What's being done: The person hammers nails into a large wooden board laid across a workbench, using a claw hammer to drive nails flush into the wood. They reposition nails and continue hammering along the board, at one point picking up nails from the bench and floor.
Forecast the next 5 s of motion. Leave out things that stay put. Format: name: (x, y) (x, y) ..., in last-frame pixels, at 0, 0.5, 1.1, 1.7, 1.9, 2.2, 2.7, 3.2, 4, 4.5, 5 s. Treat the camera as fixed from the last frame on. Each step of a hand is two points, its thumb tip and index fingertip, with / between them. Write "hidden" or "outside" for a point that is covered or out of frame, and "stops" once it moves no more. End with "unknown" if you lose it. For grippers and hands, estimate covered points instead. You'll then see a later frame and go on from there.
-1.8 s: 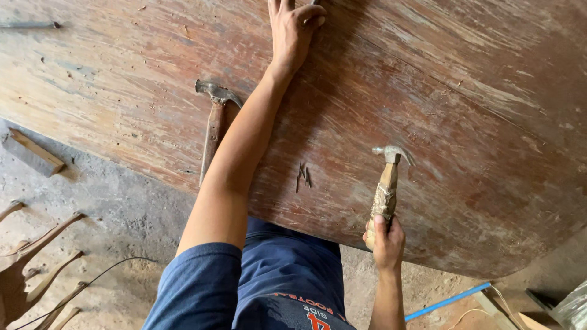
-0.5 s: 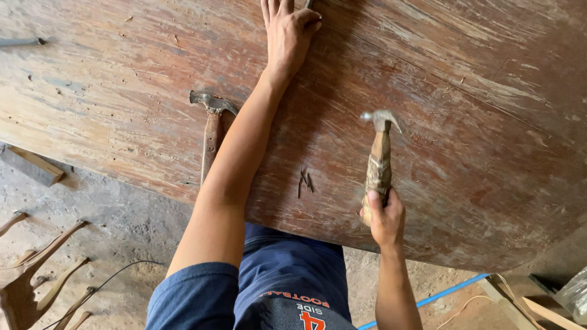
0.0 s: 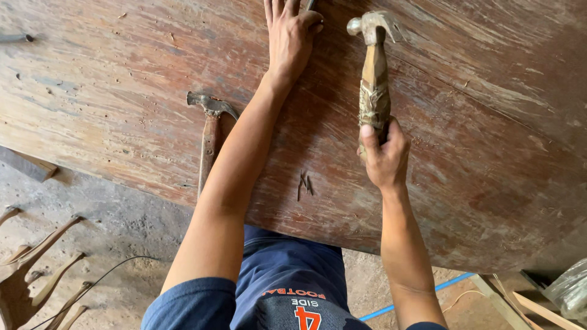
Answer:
claw hammer with wrapped wooden handle: (373, 78) (372, 66) (369, 66) (369, 68) (370, 65) (368, 63) (365, 64) (352, 76) (399, 75) (342, 69) (354, 60)
left hand: (323, 23)/(320, 16) (322, 24)/(319, 17) (322, 24)/(318, 16) (321, 22)/(318, 17) (322, 23)/(318, 18) (323, 24)/(320, 17) (323, 23)/(320, 18) (311, 45)/(301, 7) (301, 68)/(277, 30) (297, 65)/(273, 26) (292, 65)/(274, 25)
right hand: (366, 129)/(368, 130) (364, 118)/(367, 119) (360, 115)/(365, 118) (361, 117)/(365, 118) (360, 115)/(366, 116) (359, 114)/(365, 111) (354, 112)/(363, 111) (348, 113)/(363, 116) (359, 117)/(375, 98) (344, 106)/(359, 103) (358, 98)/(370, 93)

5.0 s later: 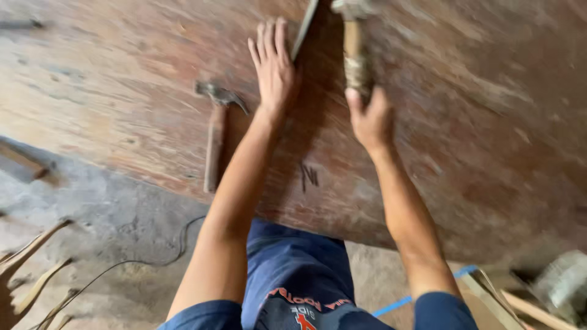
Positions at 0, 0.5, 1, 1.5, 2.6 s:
claw hammer with wrapped wooden handle: (356, 53) (457, 72) (416, 89) (343, 69) (376, 142)
left hand: (293, 60)/(278, 21) (296, 63)/(280, 28) (294, 63)/(279, 28) (289, 53)/(280, 22) (8, 17)/outside
right hand: (360, 89)/(370, 85) (392, 107)/(388, 100) (357, 90)/(362, 94) (339, 95)/(352, 94) (364, 168)/(376, 169)

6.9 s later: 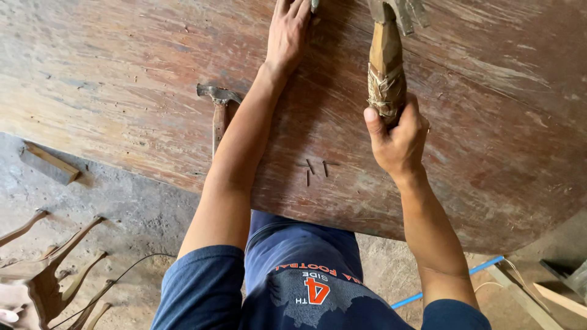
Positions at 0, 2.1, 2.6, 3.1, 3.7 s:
claw hammer with wrapped wooden handle: (386, 60) (399, 64) (406, 66) (421, 152) (409, 179)
right hand: (369, 112)/(389, 101) (378, 114)/(394, 103) (373, 95)/(392, 81) (403, 178)/(415, 181) (393, 203)/(401, 209)

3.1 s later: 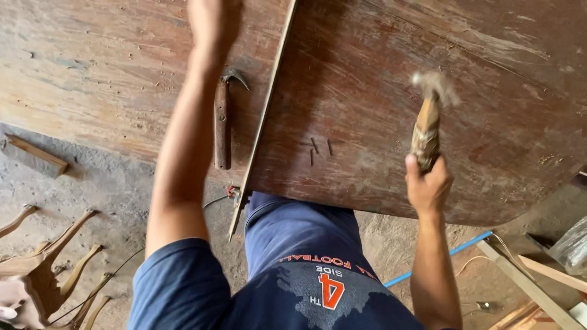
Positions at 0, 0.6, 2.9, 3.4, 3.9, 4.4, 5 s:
claw hammer with wrapped wooden handle: (427, 126) (412, 157) (332, 77) (332, 76) (384, 77) (366, 83) (396, 119)
right hand: (408, 155)/(420, 158) (396, 182)/(405, 187) (337, 108)/(350, 106) (337, 110)/(350, 95) (356, 112)/(368, 95) (348, 112)/(363, 90) (387, 144)/(396, 147)

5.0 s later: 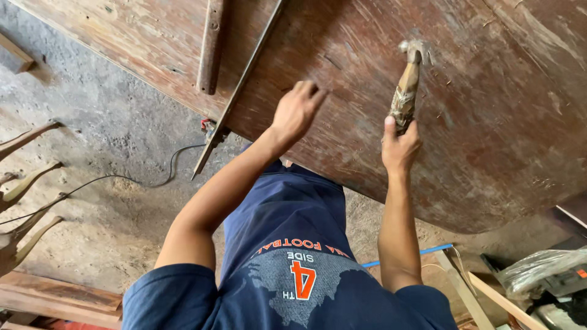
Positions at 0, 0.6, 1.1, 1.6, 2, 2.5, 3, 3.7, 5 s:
claw hammer with wrapped wooden handle: (406, 90) (415, 94) (394, 88) (389, 83) (385, 83) (408, 90) (410, 90) (401, 85) (327, 59)
left hand: (312, 100)/(323, 88) (292, 34)/(289, 21) (281, 34)/(277, 25) (280, 29)/(275, 21) (314, 50)/(313, 42) (303, 70)/(302, 62) (293, 31)/(287, 34) (287, 28)/(283, 30) (268, 106)/(262, 94)
right hand: (388, 116)/(396, 123) (395, 122)/(399, 127) (380, 122)/(387, 123) (376, 120)/(387, 115) (374, 123)/(385, 115) (393, 125)/(400, 127) (396, 126)/(400, 128) (388, 122)/(395, 121) (328, 96)/(345, 83)

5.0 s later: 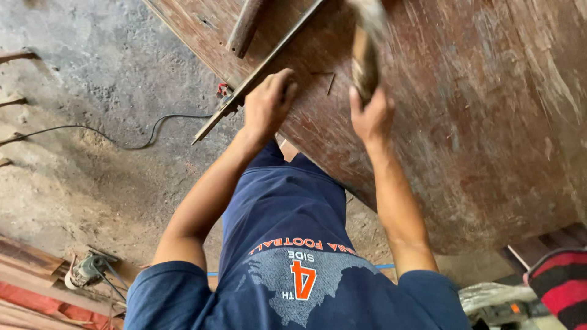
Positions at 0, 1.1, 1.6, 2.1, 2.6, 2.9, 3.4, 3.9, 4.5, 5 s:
claw hammer with wrapped wooden handle: (365, 53) (406, 44) (385, 40) (358, 42) (366, 38) (364, 40) (366, 47) (421, 16) (402, 24) (377, 54)
left hand: (294, 86)/(291, 71) (311, 84)/(318, 73) (302, 90)/(315, 72) (311, 83)/(315, 68) (316, 85)/(315, 69) (317, 82)/(315, 66) (308, 80)/(316, 64) (316, 79)/(316, 65) (320, 82)/(318, 68) (310, 86)/(319, 71)
right hand: (357, 90)/(375, 82) (415, 67)/(404, 73) (360, 85)/(374, 73) (345, 90)/(378, 52) (369, 81)/(393, 41) (359, 86)/(381, 55) (359, 93)/(376, 70) (421, 41)/(417, 29) (416, 46)/(419, 25) (358, 96)/(383, 93)

